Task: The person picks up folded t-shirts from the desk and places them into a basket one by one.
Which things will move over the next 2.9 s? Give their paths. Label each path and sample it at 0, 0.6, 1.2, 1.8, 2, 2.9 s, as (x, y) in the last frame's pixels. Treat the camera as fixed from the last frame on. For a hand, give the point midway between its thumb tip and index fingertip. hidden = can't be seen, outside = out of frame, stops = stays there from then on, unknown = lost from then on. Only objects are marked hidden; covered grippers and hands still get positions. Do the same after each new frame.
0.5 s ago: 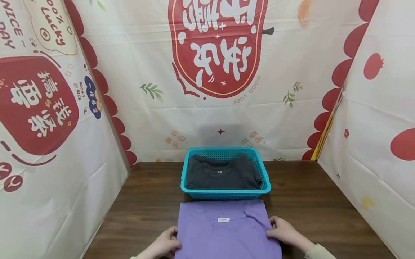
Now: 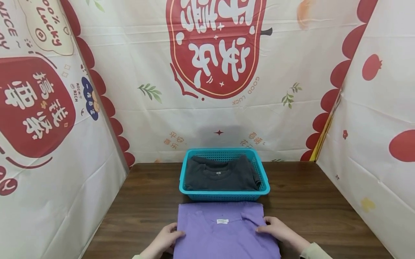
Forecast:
folded purple t-shirt: (225, 236) (225, 238) (230, 241) (233, 237) (233, 229) (224, 165)
left hand: (191, 231) (192, 230) (192, 231) (188, 225) (187, 215) (189, 158)
right hand: (265, 230) (267, 231) (273, 235) (281, 230) (283, 219) (265, 155)

